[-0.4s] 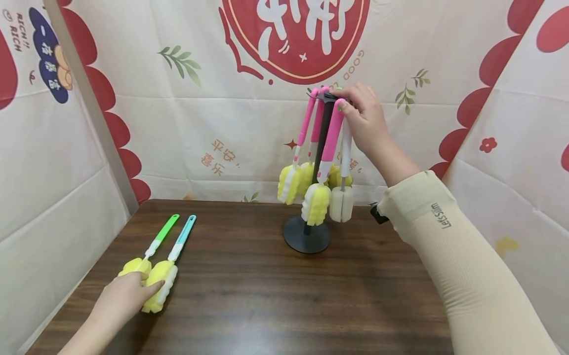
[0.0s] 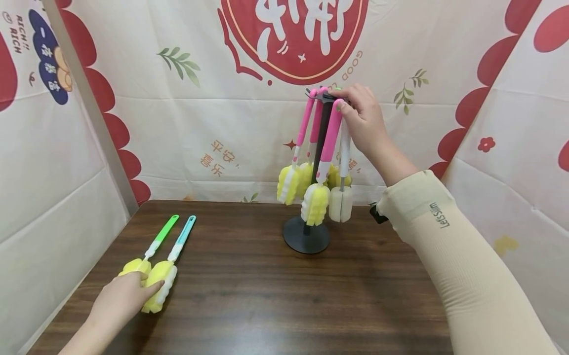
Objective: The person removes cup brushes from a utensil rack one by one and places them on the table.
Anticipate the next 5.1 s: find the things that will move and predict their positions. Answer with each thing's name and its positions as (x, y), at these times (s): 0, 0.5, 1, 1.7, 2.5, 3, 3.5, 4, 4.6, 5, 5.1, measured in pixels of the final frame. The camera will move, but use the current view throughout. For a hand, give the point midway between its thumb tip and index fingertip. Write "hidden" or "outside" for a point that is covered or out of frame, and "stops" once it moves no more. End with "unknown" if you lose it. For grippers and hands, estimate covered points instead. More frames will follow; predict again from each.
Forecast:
left hand: (162, 288) (162, 287) (163, 274) (190, 252) (233, 226) (253, 215) (271, 204) (281, 202) (292, 202) stops
right hand: (343, 96) (343, 96) (343, 96) (341, 95) (342, 96) (343, 96) (347, 97) (354, 91) (349, 90) stops

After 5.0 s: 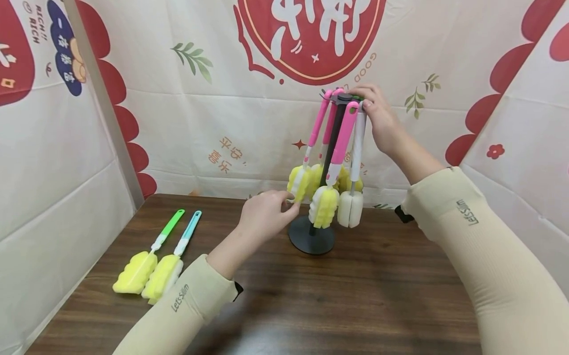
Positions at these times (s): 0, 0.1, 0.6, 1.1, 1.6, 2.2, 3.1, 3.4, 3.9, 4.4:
left hand: (305, 203) (305, 204) (304, 207) (301, 207) (306, 208) (312, 201) (323, 210) (321, 213) (320, 206) (319, 207)
right hand: (363, 95) (363, 96) (361, 95) (351, 97) stops

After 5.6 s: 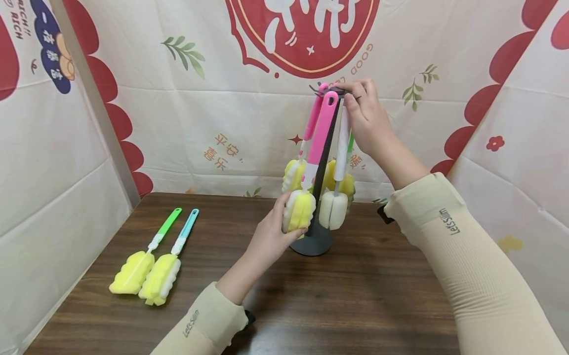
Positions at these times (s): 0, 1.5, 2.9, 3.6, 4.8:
pink-handled yellow sponge brush: (312, 169) (269, 193) (227, 215) (216, 226) (203, 236)
left hand: (309, 211) (274, 234) (229, 250) (218, 261) (206, 268)

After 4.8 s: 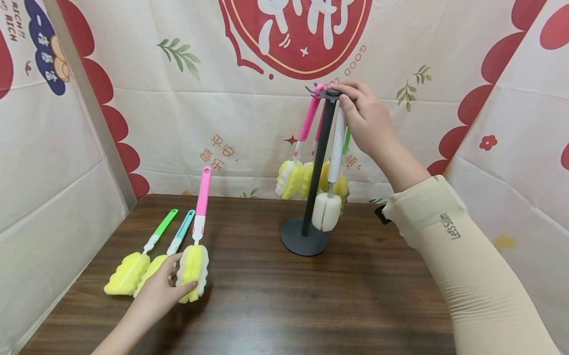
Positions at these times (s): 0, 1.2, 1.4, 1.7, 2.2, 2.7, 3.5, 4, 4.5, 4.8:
pink-handled yellow sponge brush: (197, 236) (195, 250) (194, 253) (193, 256) (192, 258) (194, 258) (195, 256) (193, 258) (188, 257) (188, 257)
left hand: (201, 268) (194, 272) (192, 274) (193, 275) (191, 276) (194, 277) (193, 277) (191, 286) (190, 276) (189, 275)

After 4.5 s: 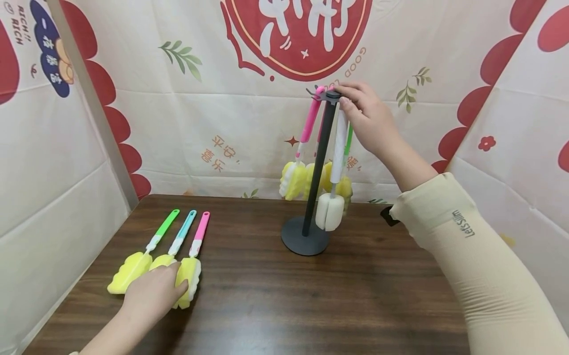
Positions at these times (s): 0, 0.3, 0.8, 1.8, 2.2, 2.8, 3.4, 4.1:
left hand: (192, 275) (191, 274) (210, 256) (260, 226) (277, 220) (284, 225) (294, 210) (312, 212)
right hand: (346, 92) (347, 93) (349, 96) (355, 82) (357, 84) (358, 88) stops

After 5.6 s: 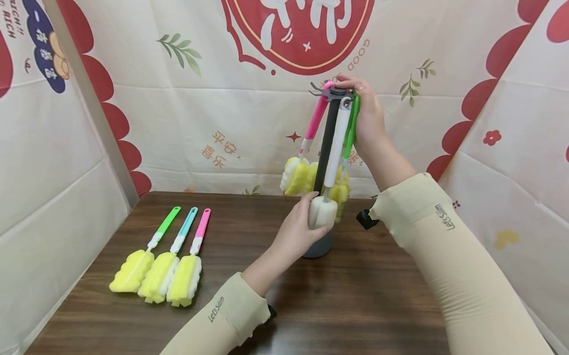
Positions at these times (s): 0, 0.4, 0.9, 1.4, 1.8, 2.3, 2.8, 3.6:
white sponge brush: (333, 171) (332, 170) (339, 170) (334, 176) (328, 183) (305, 191) (281, 197) (259, 212)
left hand: (332, 209) (331, 209) (336, 210) (333, 215) (323, 220) (310, 231) (288, 235) (263, 248)

